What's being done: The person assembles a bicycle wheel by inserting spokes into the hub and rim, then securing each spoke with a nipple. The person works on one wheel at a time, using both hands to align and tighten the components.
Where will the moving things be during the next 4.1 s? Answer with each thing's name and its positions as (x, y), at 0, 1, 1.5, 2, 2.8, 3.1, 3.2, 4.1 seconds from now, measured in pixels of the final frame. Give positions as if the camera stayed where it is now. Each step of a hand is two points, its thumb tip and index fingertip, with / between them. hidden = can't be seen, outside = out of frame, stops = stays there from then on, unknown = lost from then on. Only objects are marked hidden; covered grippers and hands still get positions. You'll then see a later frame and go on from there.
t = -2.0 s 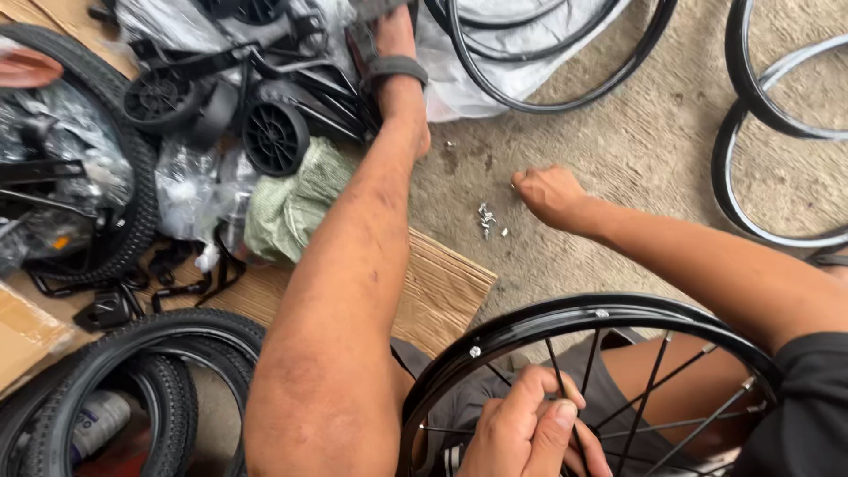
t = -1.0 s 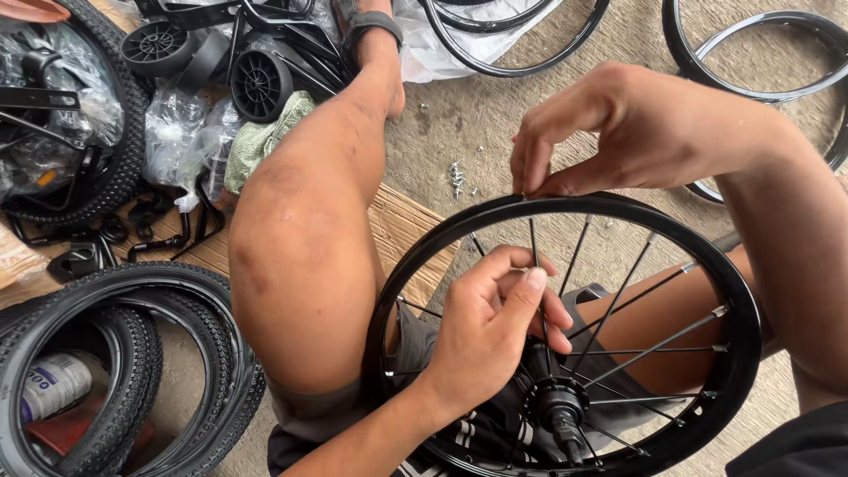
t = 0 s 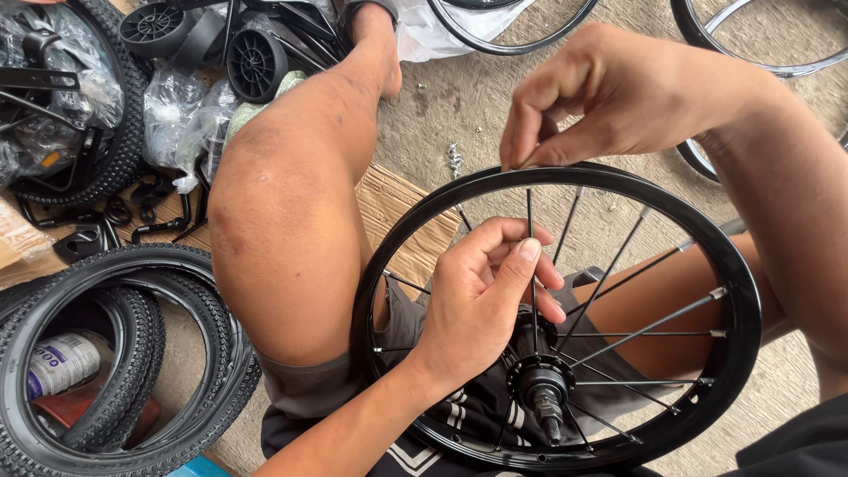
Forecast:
small silver spoke nipple: (514, 168) (521, 186) (515, 190) (518, 185) (510, 189) (509, 197) stops
left hand: (534, 245)/(553, 245) (525, 225)/(534, 197) (512, 207)/(531, 199) (511, 189)/(539, 185) (499, 192)/(540, 189) (494, 193)/(539, 197) (495, 195)/(539, 195) (498, 199)/(538, 202)
right hand: (530, 173)/(512, 162) (537, 173)/(516, 175) (535, 177)/(513, 172) (539, 167)/(514, 169) (534, 176)/(508, 177) (530, 177)/(507, 179) (529, 178)/(506, 180) (534, 181)/(513, 182)

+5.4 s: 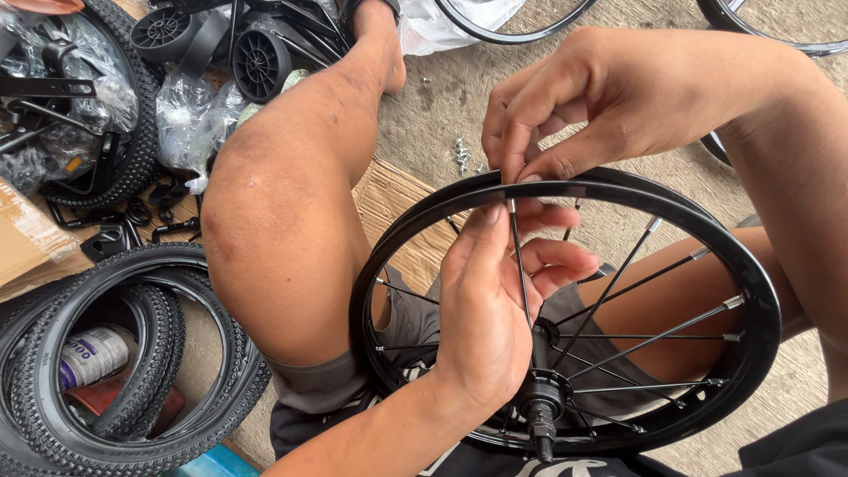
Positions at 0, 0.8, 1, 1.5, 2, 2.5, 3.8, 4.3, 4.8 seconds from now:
black spoked bicycle wheel: (564, 315) (564, 316) (563, 315) (564, 314) (558, 322) (499, 350) (464, 349) (469, 347) (498, 362)
left hand: (498, 208)/(536, 201) (500, 206)/(536, 211) (498, 211)/(535, 210) (498, 206)/(547, 208) (493, 376)/(523, 345) (474, 393)/(488, 380) (480, 331)/(484, 296) (477, 317)/(489, 268) (503, 336)/(510, 295)
right hand: (533, 185)/(511, 186) (534, 190)/(511, 189) (535, 190)/(511, 189) (518, 180)/(502, 180) (516, 203)/(487, 176) (540, 210)/(507, 179) (575, 241)/(556, 200) (580, 240)/(560, 200) (538, 116)/(544, 99)

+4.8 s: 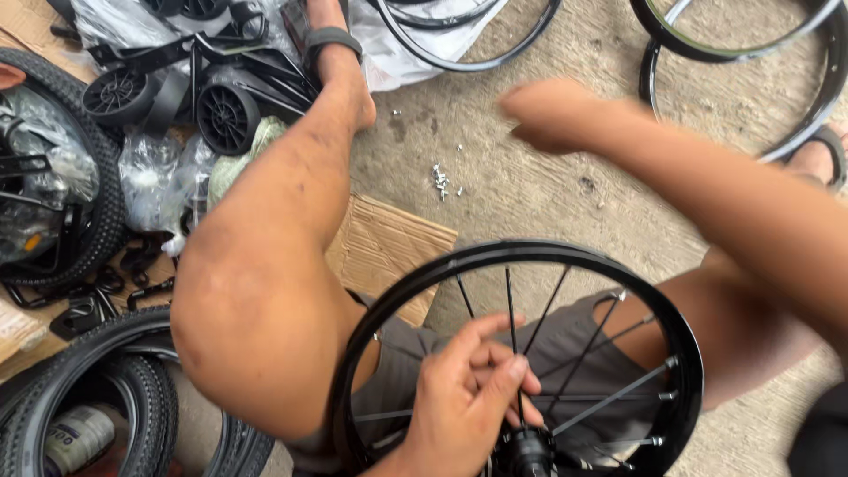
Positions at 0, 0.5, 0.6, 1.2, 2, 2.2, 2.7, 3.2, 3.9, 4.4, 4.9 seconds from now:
black spoked bicycle wheel: (517, 391) (487, 379) (486, 377) (510, 380) (515, 383) (515, 379) (513, 380) (515, 377) stops
small silver spoke nipple: hidden hidden hidden (517, 214) (516, 239) (523, 235) (513, 233) (527, 233) (529, 232) (518, 250) (524, 245)
left hand: (519, 365)/(517, 322) (502, 344)/(506, 313) (493, 328)/(503, 299) (529, 313)/(533, 258) (521, 306)/(513, 248) (523, 306)/(525, 254) (523, 302)/(523, 253) (525, 302)/(528, 255) (527, 295)/(531, 257) (517, 288)/(524, 254) (519, 285)/(527, 250)
right hand: (511, 140)/(515, 122) (450, 200)/(437, 187) (448, 198)/(435, 189) (525, 216)/(509, 205) (523, 246)/(506, 243) (533, 241)/(513, 241) (529, 236)/(504, 231) (537, 237)/(528, 230) (541, 238)/(531, 231) (523, 236)/(509, 222) (552, 218)/(542, 205)

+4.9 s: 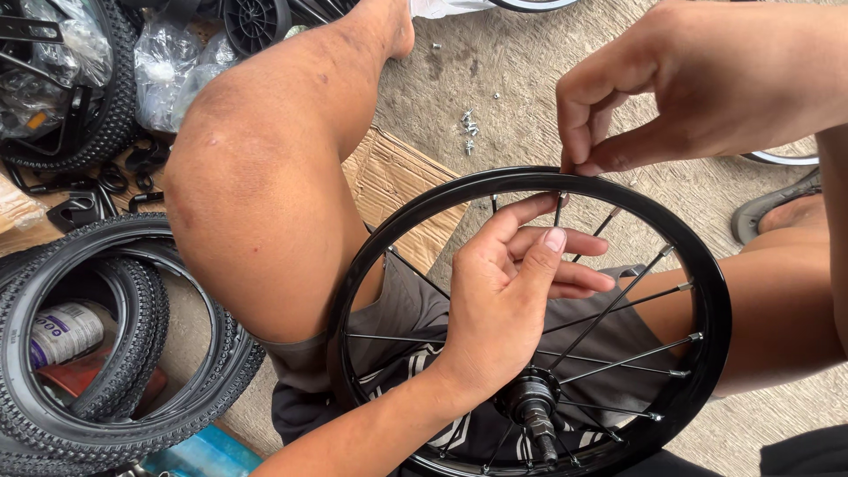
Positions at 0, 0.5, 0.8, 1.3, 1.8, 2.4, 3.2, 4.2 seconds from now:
small silver spoke nipple: (562, 195) (551, 190) (545, 191) (545, 191) (548, 192) (553, 191) (546, 194) (547, 195)
left hand: (553, 230)/(567, 198) (547, 214)/(558, 195) (539, 210)/(552, 198) (542, 213)/(561, 205) (548, 197)/(567, 211) (540, 194)/(567, 203) stops
right hand: (600, 167)/(592, 152) (570, 160)/(568, 148) (562, 169)/(563, 156) (561, 168)/(563, 156) (567, 171)/(566, 162) (564, 168)/(562, 162) (560, 175)/(551, 165) (565, 172)/(556, 153)

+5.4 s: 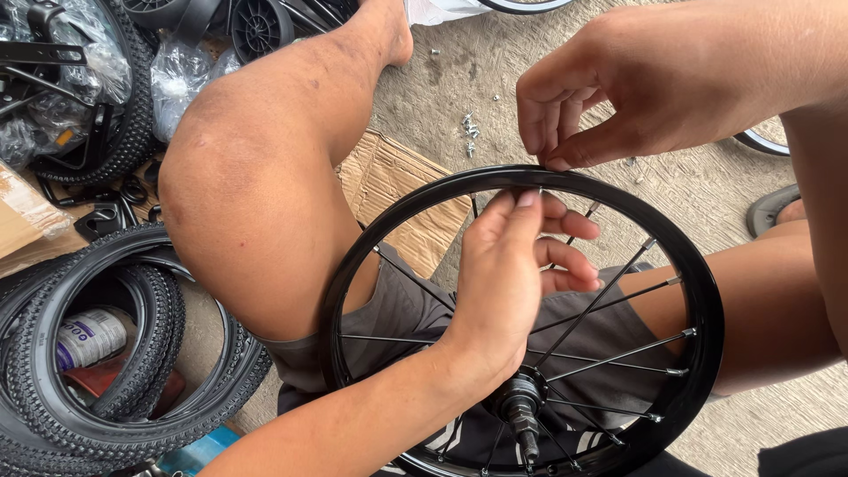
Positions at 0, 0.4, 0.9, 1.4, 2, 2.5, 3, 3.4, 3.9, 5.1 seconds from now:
small silver spoke nipple: (541, 192) (541, 192) (539, 195) (541, 190) (542, 190) (541, 191) (540, 191) (541, 192) (545, 198) (558, 196)
left hand: (532, 192)/(563, 204) (533, 193)/(560, 201) (532, 193)/(565, 207) (535, 195)/(562, 203) (532, 192)/(565, 206) (532, 192)/(562, 198) (530, 196)/(560, 205) (526, 195)/(564, 208) (478, 354)/(509, 337) (470, 342)/(476, 319)
right hand: (553, 160)/(548, 141) (560, 162)/(559, 142) (554, 163)/(553, 139) (557, 168)/(551, 146) (558, 160)/(540, 145) (555, 163)/(545, 152) (556, 163)/(548, 150) (556, 166)/(547, 152) (563, 165)/(556, 147) (565, 177)/(551, 149)

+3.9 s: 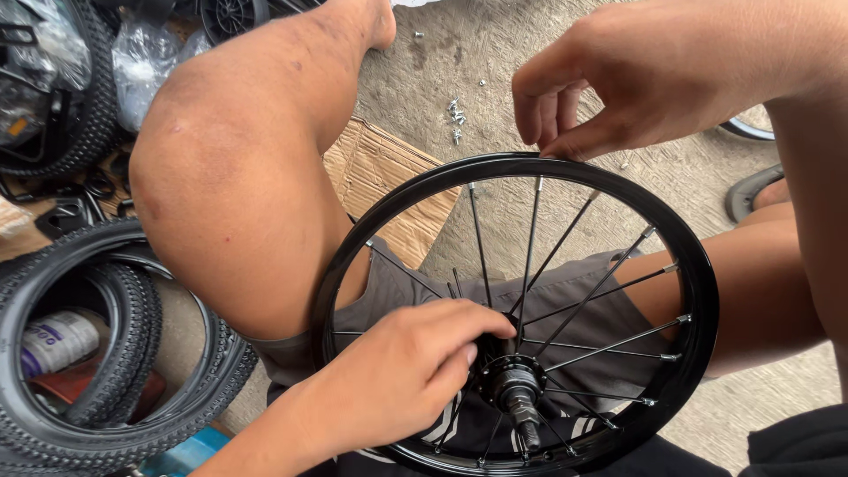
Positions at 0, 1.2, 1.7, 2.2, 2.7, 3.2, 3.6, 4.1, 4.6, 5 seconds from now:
black spoked bicycle wheel: (515, 313) (515, 311) (518, 314) (517, 318) (506, 295) (501, 307) (501, 306) (515, 310) stops
small silver spoke nipple: hidden hidden hidden hidden hidden hidden hidden (409, 137) (414, 175) (426, 177)
left hand: (474, 346)/(505, 327) (466, 334)/(471, 310) (444, 304)/(461, 268) (475, 277)/(467, 243) (470, 265)/(477, 253) (451, 255)/(460, 247) (437, 251)/(445, 240) (454, 241)/(468, 232) (452, 245)/(466, 236) (460, 244)/(473, 236)
right hand: (555, 151)/(548, 132) (557, 163)/(542, 135) (550, 160)/(531, 132) (481, 112)/(482, 107) (474, 158)/(447, 134) (461, 143)/(453, 130) (457, 163)/(459, 142) (421, 132)/(410, 132) (428, 181)/(418, 174) (441, 180)/(429, 179)

